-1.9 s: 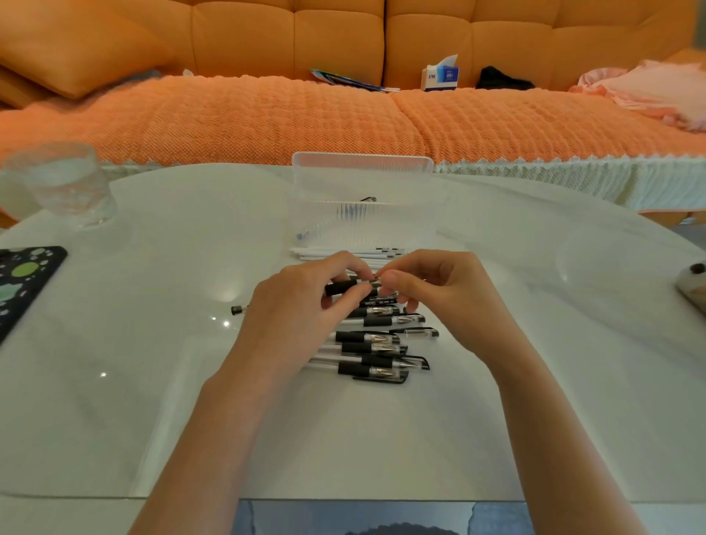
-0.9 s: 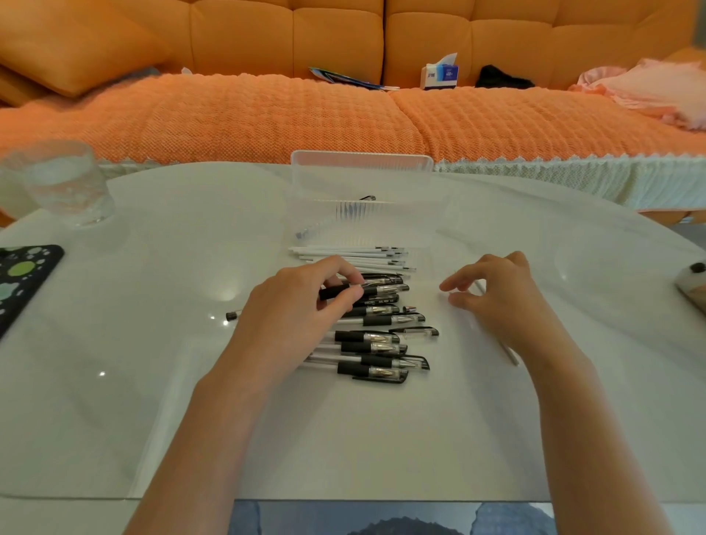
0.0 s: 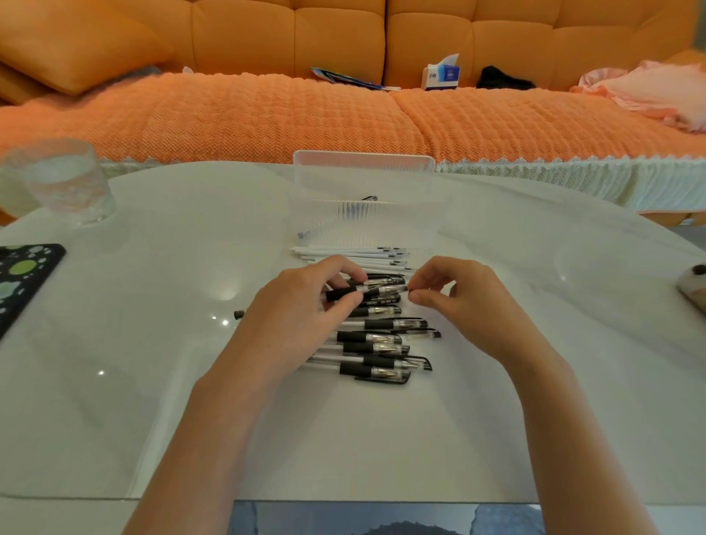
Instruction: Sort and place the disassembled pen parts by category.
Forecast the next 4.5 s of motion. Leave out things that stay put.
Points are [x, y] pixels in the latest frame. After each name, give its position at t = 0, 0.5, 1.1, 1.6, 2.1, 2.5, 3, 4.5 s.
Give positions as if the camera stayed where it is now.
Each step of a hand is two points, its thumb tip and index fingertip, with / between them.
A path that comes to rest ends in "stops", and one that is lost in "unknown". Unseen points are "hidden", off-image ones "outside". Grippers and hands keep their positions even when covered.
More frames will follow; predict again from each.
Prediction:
clear gel pen with black grip: [340, 293] [348, 295] [351, 294] [350, 294] [352, 294] [356, 291] [371, 281] [359, 278]
clear pen cap with black clip: [419, 333] [419, 333] [419, 333] [419, 333] [419, 333] [419, 333] [419, 333] [413, 293]
silver pen tip cone: [406, 288] [379, 290] [377, 290] [375, 290] [375, 292] [379, 288] [391, 279] [381, 276]
left hand: [368, 291]/[374, 280] [373, 297]/[372, 287] [374, 297]/[374, 282] [373, 297]/[371, 284] [375, 298]/[375, 285] [380, 295]/[378, 284] [369, 288]/[368, 282] [354, 280]/[361, 274]
right hand: [407, 292]/[406, 290] [382, 287]/[381, 283] [377, 272]/[368, 284] [375, 272]/[374, 280] [372, 287]/[377, 294] [381, 281]/[382, 291] [393, 261]/[392, 289] [427, 297]/[426, 300]

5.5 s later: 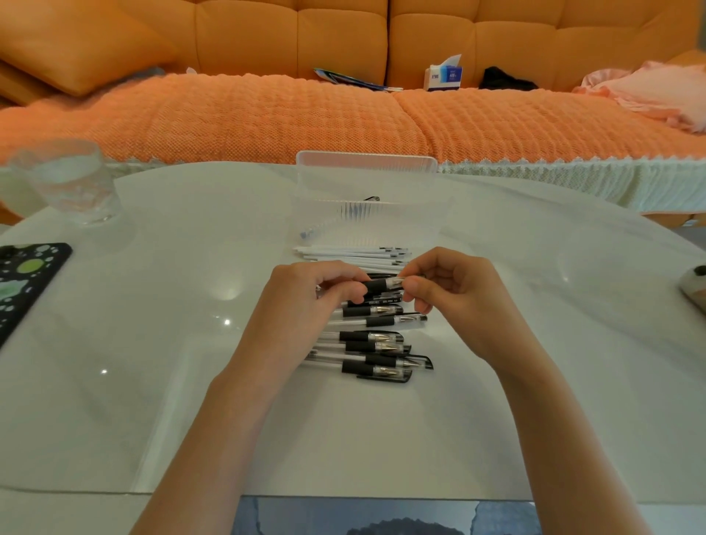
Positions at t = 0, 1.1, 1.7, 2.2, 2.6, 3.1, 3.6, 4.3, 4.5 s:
clear gel pen with black grip: [373, 287] [367, 205] hidden hidden hidden hidden hidden hidden hidden
clear gel pen with black grip: [377, 321] [377, 321] [381, 317] [379, 316] [386, 289] [379, 286] [366, 287] [348, 289] [352, 294]
clear pen cap with black clip: [394, 283] [398, 197] hidden hidden hidden hidden hidden hidden hidden
clear pen cap with black clip: [411, 319] [411, 319] [411, 315] [408, 314] [416, 287] [410, 282] [405, 281] [389, 320] [388, 321]
left hand: [365, 286]/[377, 280] [358, 209]/[370, 197] [352, 208]/[345, 206] [352, 183]/[360, 186] [404, 237]/[410, 233] [410, 281]/[402, 279] [410, 279]/[389, 284] [370, 295]/[360, 283] [372, 300]/[367, 288]
right hand: [403, 283]/[400, 280] [409, 327]/[409, 312] [407, 315]/[409, 314] [406, 314]/[405, 312] [420, 285]/[419, 283] [416, 278]/[413, 278] [413, 275]/[409, 276] [392, 327]/[395, 317] [391, 295]/[395, 289]

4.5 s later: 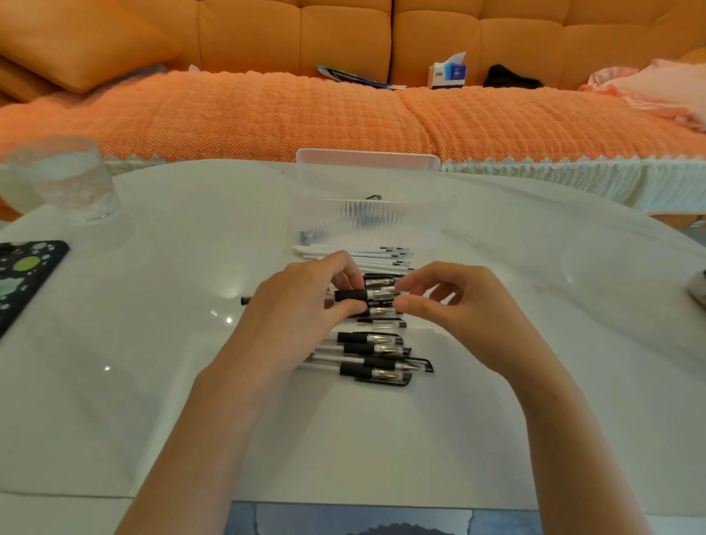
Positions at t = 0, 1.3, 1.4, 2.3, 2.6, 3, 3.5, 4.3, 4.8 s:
clear gel pen with black grip: [350, 296] [367, 293] [363, 292] [365, 278] [383, 281] [370, 291] [366, 290] [356, 286] [333, 259]
white pen refill: hidden hidden hidden hidden [398, 269] [486, 251] [488, 321] hidden hidden
white pen refill: hidden hidden hidden hidden hidden hidden [372, 271] [372, 273] [385, 247]
silver pen tip cone: [382, 295] [390, 289] [400, 285] [406, 290] [409, 321] stops
left hand: [371, 301]/[366, 289] [371, 284]/[368, 288] [365, 285]/[365, 283] [369, 282]/[373, 275] [385, 287]/[389, 277] [372, 296]/[375, 291] [368, 292]/[371, 289] [357, 291]/[360, 286] [330, 263]/[335, 260]
right hand: [391, 296]/[395, 290] [394, 292]/[395, 285] [403, 285]/[404, 280] [403, 290]/[404, 285] [408, 258]/[399, 265] [516, 213]/[501, 226] [469, 261]/[472, 271] [411, 274]/[405, 272] [447, 250]/[440, 249]

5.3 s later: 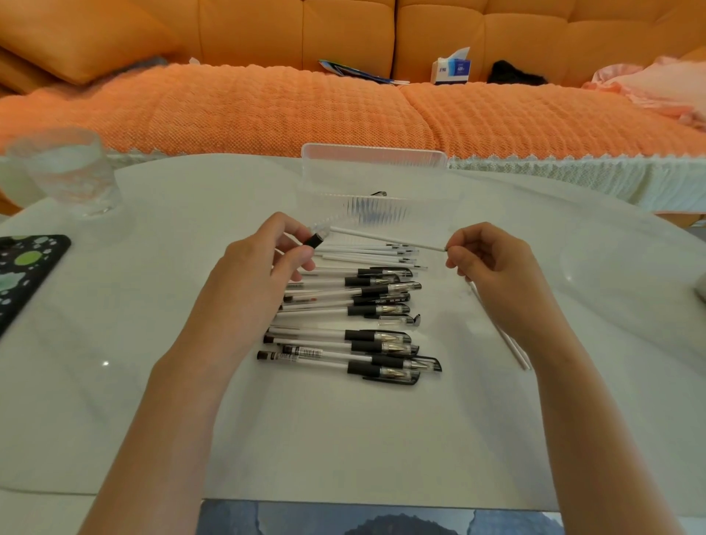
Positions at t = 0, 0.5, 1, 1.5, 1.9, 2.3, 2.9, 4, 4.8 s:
clear gel pen with black grip: [313, 240] [315, 243] [324, 265] [352, 283] [355, 286] [333, 286] [337, 290] [344, 293] [357, 289]
white pen refill: [388, 239] [389, 242] [384, 262] [385, 277] hidden hidden hidden hidden hidden
silver pen tip cone: [417, 319] [417, 319] [417, 319] [417, 319] [417, 319] [417, 319] [417, 319] [416, 316] [384, 286]
left hand: [308, 245]/[315, 242] [313, 247]/[319, 242] [334, 266]/[339, 258] [393, 281]/[390, 274] [392, 276]/[391, 279] [371, 272]/[370, 281] [372, 280]/[372, 285] [378, 288]/[384, 285] [388, 291]/[390, 283]
right hand: [451, 248]/[445, 248] [451, 250]/[446, 250] [434, 256]/[427, 255] [387, 274]/[384, 271] [391, 276]/[388, 278] [432, 274]/[432, 273] [466, 296]/[452, 291] [417, 314]/[412, 314] [391, 285]/[386, 277]

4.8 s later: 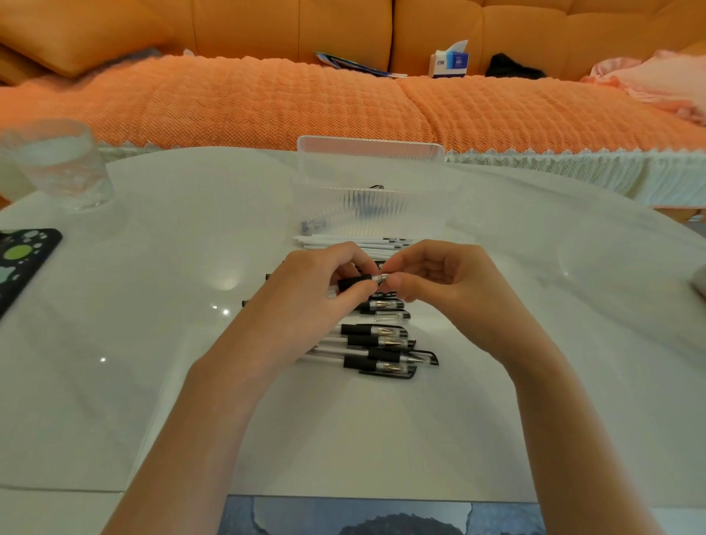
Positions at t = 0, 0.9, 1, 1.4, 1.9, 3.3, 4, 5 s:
clear gel pen with black grip: [353, 282] [355, 283] [356, 279] [361, 277] [335, 265] [367, 272] [345, 230] hidden
clear gel pen with black grip: [353, 275] [353, 275] [353, 275] [353, 275] [353, 275] [353, 275] [353, 275] [382, 266]
clear pen cap with black clip: [392, 315] [392, 315] [392, 315] [392, 315] [390, 314] [391, 272] [382, 221] hidden
clear pen cap with black clip: [381, 274] [381, 274] [381, 274] [381, 274] [381, 274] [381, 274] [381, 274] [406, 265]
silver pen tip cone: [381, 279] [379, 282] [380, 275] [384, 275] [362, 262] hidden hidden hidden
left hand: [384, 284]/[387, 276] [386, 289]/[378, 274] [382, 286]/[379, 271] [376, 285]/[372, 271] [338, 271]/[336, 263] [360, 276]/[365, 271] [341, 233]/[350, 226] [377, 171]/[384, 177]
right hand: [388, 278]/[382, 271] [376, 281]/[381, 287] [378, 272]/[382, 290] [383, 269]/[385, 273] [397, 319]/[390, 311] [402, 273]/[399, 271] [401, 283]/[394, 271] [415, 261]/[407, 261]

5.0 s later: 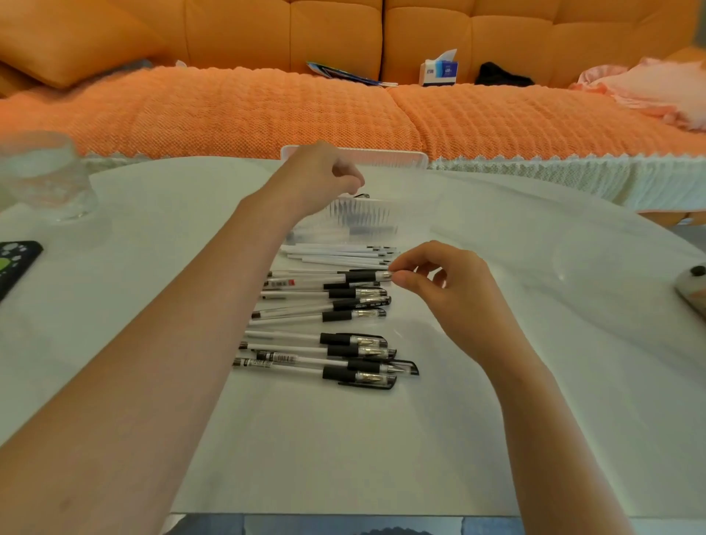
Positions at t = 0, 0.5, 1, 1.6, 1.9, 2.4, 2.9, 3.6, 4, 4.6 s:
clear gel pen with black grip: [360, 276] [350, 281] [332, 290] [312, 298] [322, 297] [341, 298] [343, 296] [327, 281] [328, 280] [353, 273]
clear pen cap with black clip: [384, 275] [378, 278] [375, 285] [362, 319] [368, 325] stops
left hand: [359, 180]/[366, 186] [378, 279]/[377, 271] [380, 281]/[364, 286] [340, 303]/[327, 289] [351, 304]/[343, 294] [350, 291]/[352, 306] [351, 292]/[342, 287] [326, 284]/[331, 280] [327, 282]/[334, 278] [355, 279]/[359, 276]
right hand: [395, 270]/[387, 270] [388, 269]/[380, 271] [384, 278]/[375, 279] [358, 314]/[362, 302] [346, 293]/[346, 297] [355, 294]/[353, 293] [362, 292]/[359, 288] [377, 292]/[377, 292] [370, 313]/[368, 304] [376, 261]/[367, 261]

